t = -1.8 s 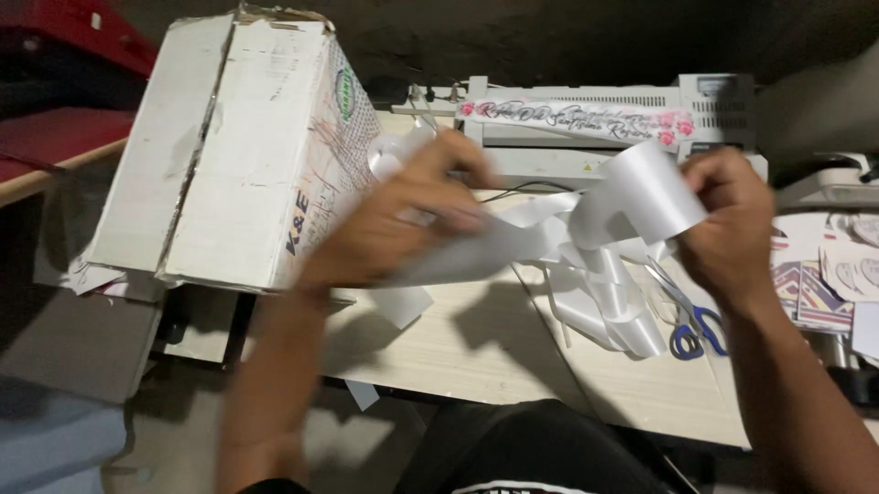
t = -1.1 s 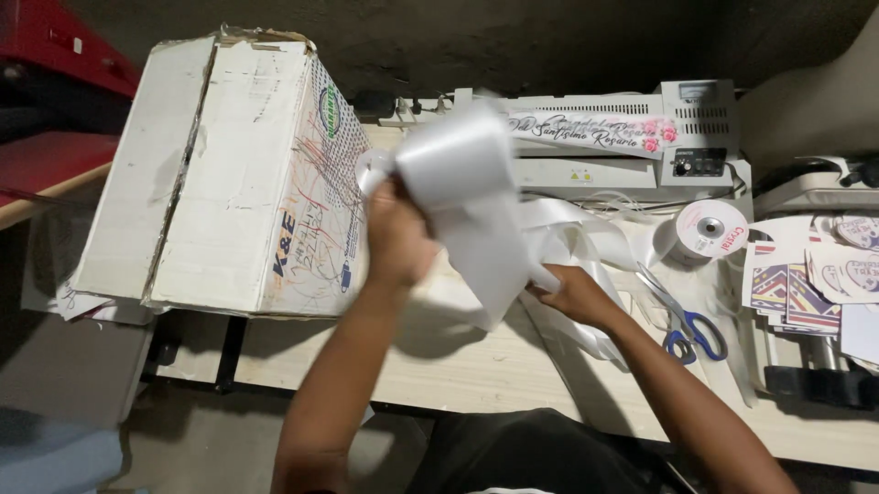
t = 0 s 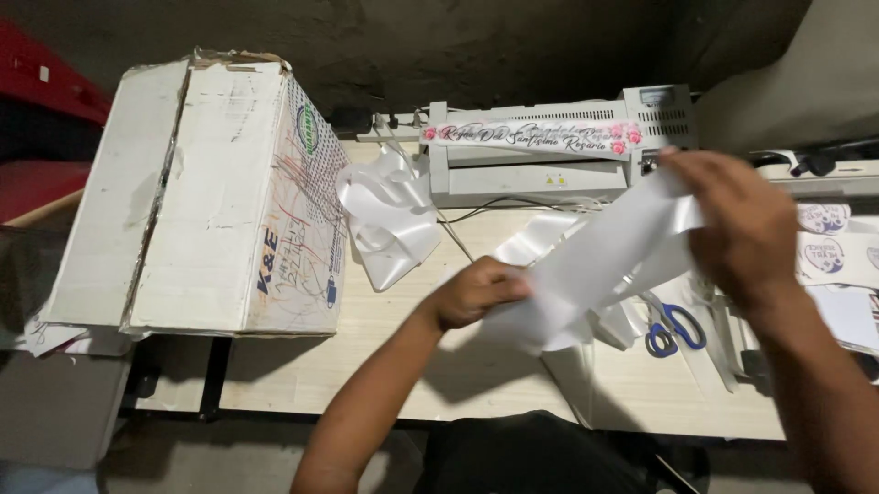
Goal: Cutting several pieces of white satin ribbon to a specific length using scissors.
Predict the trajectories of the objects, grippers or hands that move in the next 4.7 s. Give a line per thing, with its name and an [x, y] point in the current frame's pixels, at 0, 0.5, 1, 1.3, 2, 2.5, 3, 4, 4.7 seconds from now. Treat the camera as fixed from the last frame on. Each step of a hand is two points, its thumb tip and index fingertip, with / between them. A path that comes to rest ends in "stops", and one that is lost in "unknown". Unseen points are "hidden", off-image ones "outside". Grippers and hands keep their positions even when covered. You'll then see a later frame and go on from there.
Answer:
long white satin ribbon: [604, 268] [547, 304] [572, 265] [563, 266] [591, 252] [585, 266] [536, 277] stops
white satin ribbon strip: [529, 316] [493, 340] [466, 327] [457, 328] [570, 240] [558, 261] [483, 307] [513, 277] [531, 272]
left hand: [525, 288]/[545, 292] [521, 298]/[534, 305] [427, 266]/[443, 268] [423, 263]/[431, 270] [466, 307]/[473, 294] [395, 282]/[396, 275] [480, 311]/[479, 301] [500, 272]/[492, 230] [520, 274]/[518, 268]
right hand: [684, 190]/[658, 166] [550, 297]/[533, 277] [670, 214]/[662, 224] [654, 235]/[656, 222] [745, 154]/[750, 156] [801, 204]/[804, 206] [514, 319]/[508, 264] [528, 287]/[528, 283] [549, 272]/[550, 275]

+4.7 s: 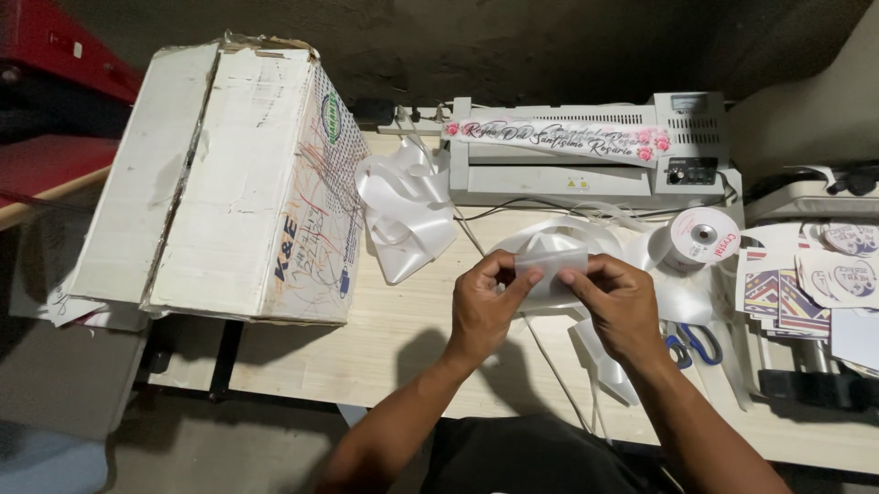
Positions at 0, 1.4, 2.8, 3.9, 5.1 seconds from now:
long white satin ribbon: [556, 274] [507, 263] [523, 260] [535, 257] [565, 279]
white satin ribbon strip: [549, 274] [473, 247] [484, 246] [489, 240] [539, 272]
left hand: [539, 276]/[537, 269] [311, 142]/[317, 153] [288, 181]/[298, 187] [275, 186]/[283, 189] [337, 220]/[338, 219]
right hand: [568, 276]/[568, 278] [598, 325]/[588, 313] [659, 304]/[658, 277] [697, 296]/[708, 295] [752, 292]/[752, 294]

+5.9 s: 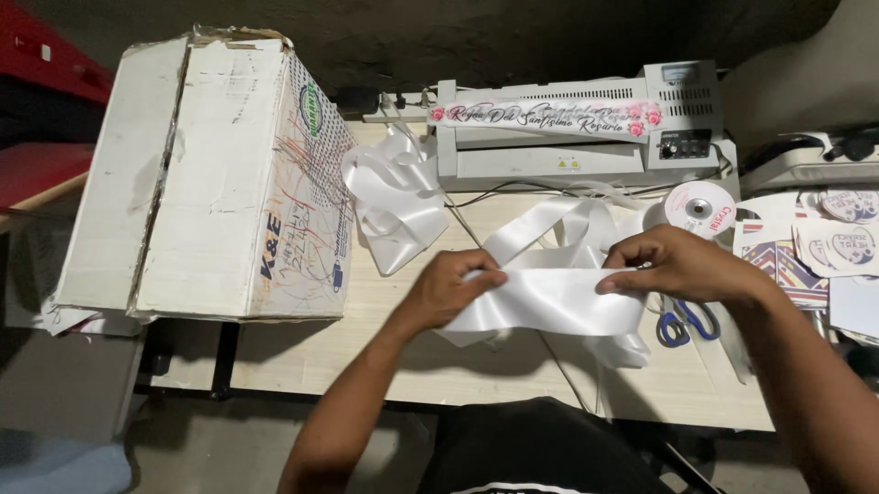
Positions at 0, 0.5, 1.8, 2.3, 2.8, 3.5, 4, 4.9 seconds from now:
blue-handled scissors: [680, 314] [680, 314] [667, 298] [666, 299] [589, 362] [568, 337] stops
long white satin ribbon: [556, 288] [555, 288] [561, 266] [555, 259] [558, 256] [562, 251] stops
white satin ribbon strip: [536, 302] [527, 297] [499, 309] stops
left hand: [502, 279]/[498, 284] [479, 276]/[471, 282] [505, 268]/[512, 265] [496, 259]/[502, 258] [503, 264]/[511, 254] [515, 269]/[525, 256] [515, 266]/[525, 251] [521, 272]/[532, 261]
right hand: [600, 289]/[605, 291] [612, 278]/[616, 287] [673, 326]/[693, 309] [652, 329]/[661, 313] [597, 412]/[587, 388] [568, 387]/[568, 365] [573, 384]/[572, 366] [576, 389]/[567, 365]

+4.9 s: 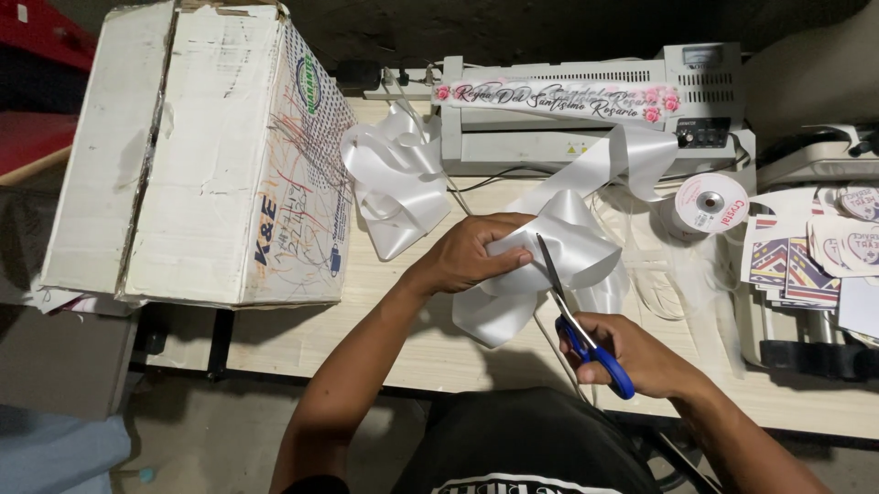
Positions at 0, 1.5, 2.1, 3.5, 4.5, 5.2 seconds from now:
blue-handled scissors: [574, 327] [574, 324] [574, 321] [569, 319] [662, 288] [683, 303]
left hand: [527, 260]/[539, 248] [533, 262]/[545, 245] [536, 266]/[547, 251] [540, 285]/[555, 277] [522, 282]/[538, 281] [526, 286]/[543, 280]
right hand: [579, 382]/[570, 355] [572, 373]/[570, 352] [567, 369]/[571, 355] [562, 362]/[567, 353] [627, 319]/[631, 290] [599, 292]/[629, 237]

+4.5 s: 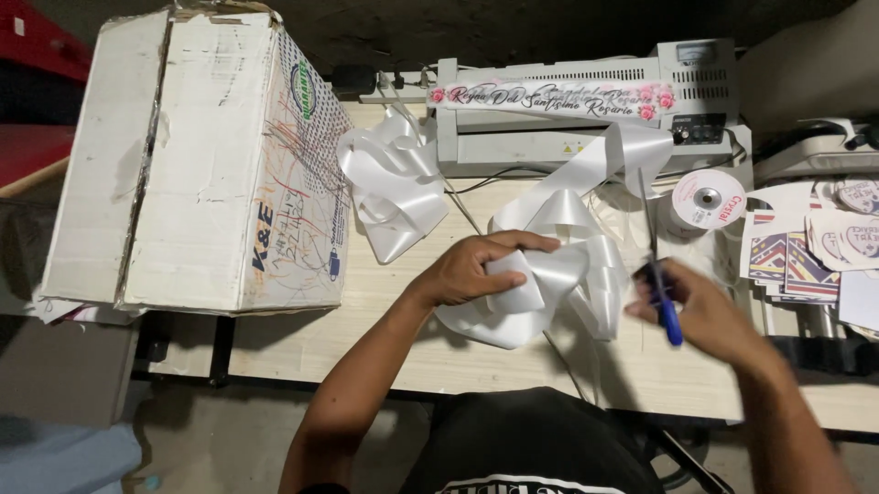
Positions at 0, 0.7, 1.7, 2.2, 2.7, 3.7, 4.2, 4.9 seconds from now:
blue-handled scissors: [661, 285] [694, 307] stops
long white satin ribbon: [577, 240] [578, 233] [549, 239] [561, 236] [598, 222] [573, 233] [565, 223] [576, 238]
white satin ribbon strip: [497, 313] [506, 310] [310, 113] [323, 138] [307, 334] [492, 314] [491, 293] [467, 286]
white satin ribbon strip: [511, 295] [516, 297] [372, 161] [398, 186] [396, 198] stops
left hand: [521, 282]/[536, 281] [525, 287]/[541, 280] [181, 30]/[185, 65] [234, 110]/[203, 57] [174, 397]/[164, 336] [555, 254]/[566, 255] [544, 225]/[558, 214] [576, 291]/[570, 262]
right hand: [627, 317]/[630, 288] [598, 291]/[627, 235] [575, 249]/[567, 233] [584, 240]/[591, 220] [657, 206]/[654, 211] [572, 249]/[583, 214] [581, 269]/[594, 238] [591, 244]/[598, 243]

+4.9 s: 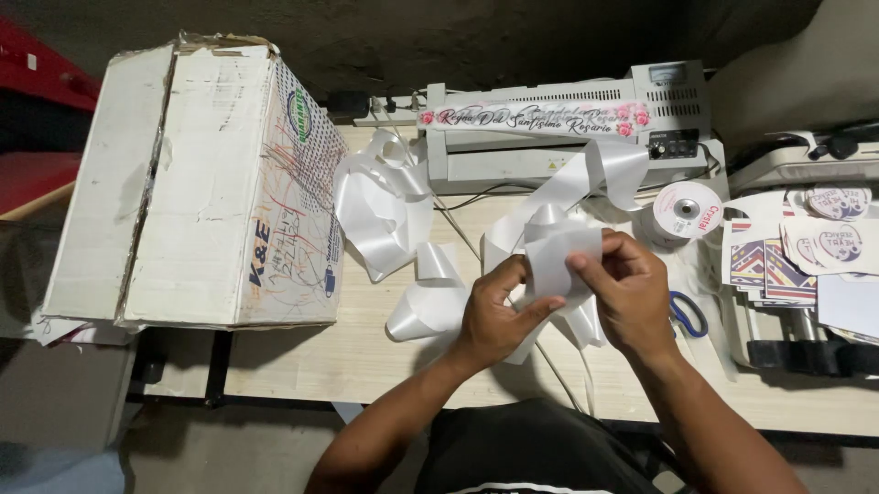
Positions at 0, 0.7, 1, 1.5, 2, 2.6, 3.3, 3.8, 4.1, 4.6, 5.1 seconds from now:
long white satin ribbon: [563, 254] [559, 269] [560, 270] [554, 264] [501, 256] [487, 270] [500, 265] [521, 239] [511, 229] [512, 235] [512, 239]
white satin ribbon strip: [460, 302] [515, 310] [516, 311] [517, 312] [473, 256] [467, 263] [473, 254] [487, 231] [471, 217] [472, 223] [472, 227]
left hand: [564, 305]/[557, 277] [539, 270]/[537, 257] [539, 269]/[537, 266] [544, 257]/[536, 258] [364, 174]/[368, 183] [326, 180]/[330, 183] [250, 173]/[255, 180] [209, 170]/[214, 180] [202, 168]/[208, 176] [203, 172]/[210, 180] [204, 173]/[213, 182]
right hand: [577, 260]/[584, 259] [586, 272]/[590, 259] [591, 270]/[594, 262] [557, 313]/[551, 288] [597, 312]/[592, 266] [588, 352]/[593, 328] [687, 331]/[670, 323] [761, 286]/[758, 294] [729, 279]/[746, 281] [719, 283]/[733, 267] [732, 284]/[736, 280]

